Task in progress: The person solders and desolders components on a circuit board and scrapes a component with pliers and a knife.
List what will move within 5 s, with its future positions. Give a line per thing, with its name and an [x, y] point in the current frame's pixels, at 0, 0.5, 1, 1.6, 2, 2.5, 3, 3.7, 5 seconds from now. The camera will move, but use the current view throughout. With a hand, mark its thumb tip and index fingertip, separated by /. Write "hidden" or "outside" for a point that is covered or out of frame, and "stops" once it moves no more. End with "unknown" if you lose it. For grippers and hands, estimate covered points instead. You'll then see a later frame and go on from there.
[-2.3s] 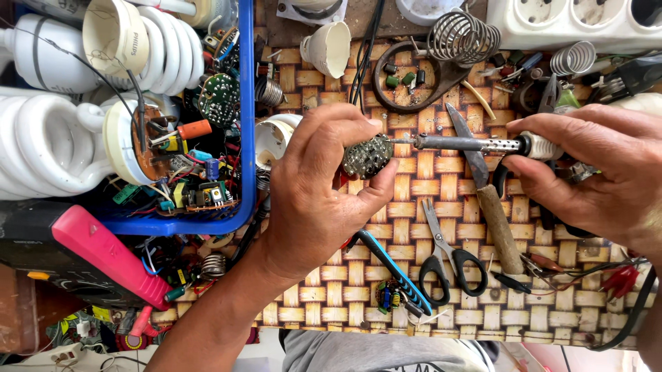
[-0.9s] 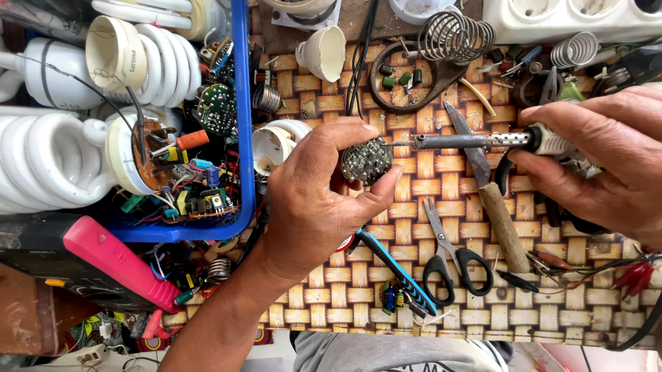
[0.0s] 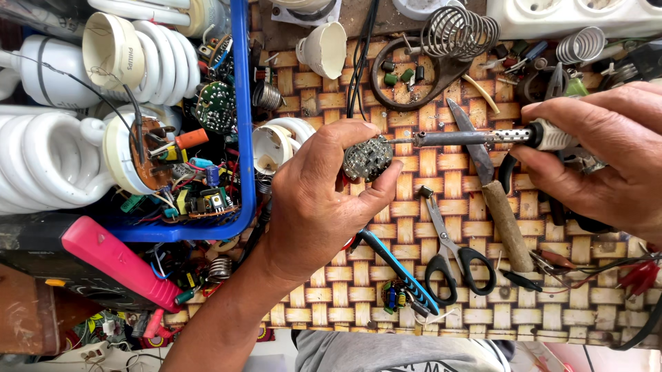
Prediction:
round green circuit board: [367, 158] [367, 158] [366, 154] [363, 152] [363, 150] [361, 149] [362, 150] [362, 150] [376, 148]
soldering iron: [548, 135] [547, 136] [547, 133] [545, 134] [545, 133] [544, 133] [545, 133] [543, 133] [538, 119]
left hand: [393, 161]/[368, 132] [393, 158]/[370, 132] [392, 158]/[367, 128] [388, 155]/[365, 126] [387, 156]/[365, 124] [390, 160]/[365, 129] [394, 158]/[365, 131] [392, 156]/[364, 130] [387, 157]/[378, 117]
right hand: [513, 151]/[532, 107] [513, 152]/[530, 108] [510, 152]/[530, 107] [512, 151]/[531, 108] [512, 147]/[530, 110] [511, 146]/[531, 109] [512, 148]/[530, 111] [508, 145]/[534, 107] [522, 128]/[548, 94]

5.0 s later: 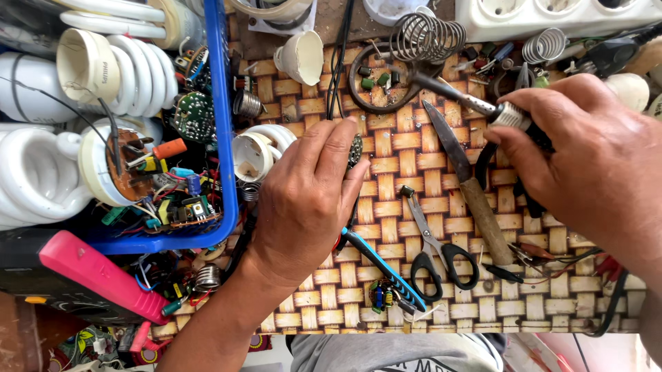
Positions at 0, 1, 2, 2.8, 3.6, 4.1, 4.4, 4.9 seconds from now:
soldering iron: [509, 117] [448, 126] stops
small black electronic component: [407, 191] [407, 191] [419, 189] hidden [390, 166] [410, 160] [414, 160] [416, 163]
black-handled needle-nose pliers: [522, 81] [522, 81] [522, 81] [522, 81] [522, 81] [532, 109] [564, 108] [567, 162]
left hand: [366, 159]/[353, 121] [368, 166]/[367, 143] [401, 198]/[413, 182] [413, 204]/[417, 194] [391, 175]/[389, 159] [412, 170]/[410, 150] [414, 168]/[413, 151] [414, 171]/[415, 152]
right hand: [494, 126]/[516, 93] [428, 130]/[454, 102] [430, 195]/[429, 185] [460, 250]/[456, 225] [578, 104]/[585, 100] [555, 104]/[585, 114] [614, 117]/[625, 115] [592, 150]/[543, 146]

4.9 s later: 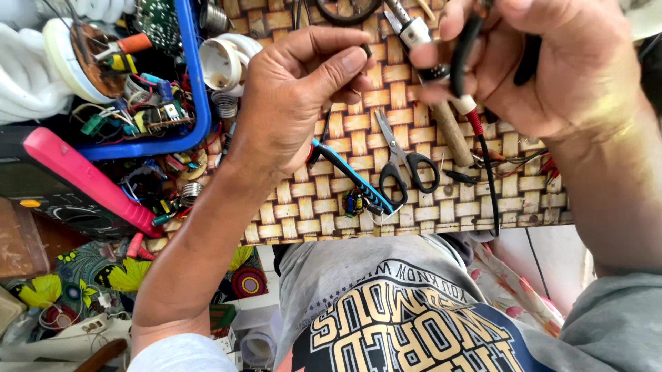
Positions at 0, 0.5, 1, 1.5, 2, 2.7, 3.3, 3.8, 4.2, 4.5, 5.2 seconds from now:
small black electronic component: [366, 51] [360, 43] [352, 47] [353, 52] [354, 56] [350, 49] [356, 57] [359, 61] [333, 43] [350, 30] hidden
black-handled needle-nose pliers: [486, 21] [440, 31] [418, 43] [416, 46] [418, 53] outside outside stops
wooden-handled knife: [441, 110] [441, 110] [441, 110] [441, 110] [441, 110] [441, 110] [441, 110] [441, 110] [465, 49] outside [361, 22]
left hand: [362, 56]/[364, 40] [351, 47]/[365, 29] [344, 55]/[358, 36] [343, 57]/[357, 40] [344, 64]/[355, 47] [345, 59]/[346, 41] [356, 65]/[355, 52] [358, 68]/[356, 51] [334, 57]/[330, 26] [350, 40]/[353, 25] [374, 80]/[371, 49]
right hand: [510, 10]/[473, 17] [426, 31]/[463, 47] [411, 39]/[430, 49] [410, 42]/[432, 51] [410, 52]/[446, 62] [464, 3]/[494, 16] outside/[489, 6] [420, 95]/[445, 104] [447, 89]/[444, 42] [438, 35]/[432, 7] [399, 72]/[381, 35]

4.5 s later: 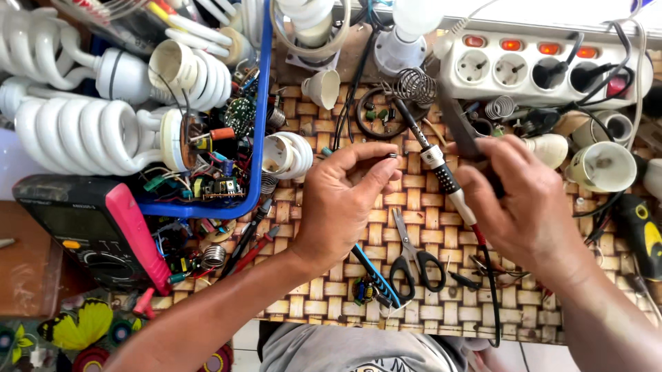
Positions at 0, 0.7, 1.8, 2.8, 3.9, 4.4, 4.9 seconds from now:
small black electronic component: [393, 155] hidden hidden hidden hidden [391, 161] [399, 170]
wooden-handled knife: [471, 150] [415, 174] [409, 169] [406, 158] [411, 159] [413, 155] [408, 161]
left hand: [394, 163]/[396, 152] [405, 191]/[406, 169] [398, 182]/[403, 164] [392, 169]/[392, 151] [396, 169]/[400, 154] [394, 173]/[396, 155] [399, 182]/[395, 164]
right hand: [462, 172]/[457, 150] [425, 189]/[414, 160] [417, 176]/[406, 145] [409, 165]/[397, 139] [413, 164]/[401, 136] [421, 165]/[404, 140] [419, 174]/[399, 146]

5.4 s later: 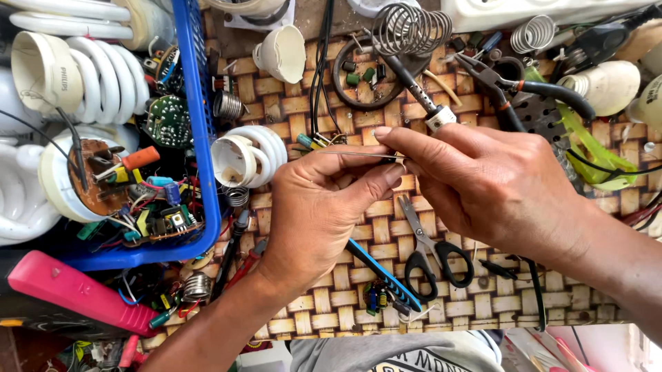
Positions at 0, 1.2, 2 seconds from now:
wooden-handled knife: [398, 157] [401, 146] [397, 142]
left hand: [398, 176]/[388, 151] [390, 166]/[386, 143] [388, 162]/[384, 141]

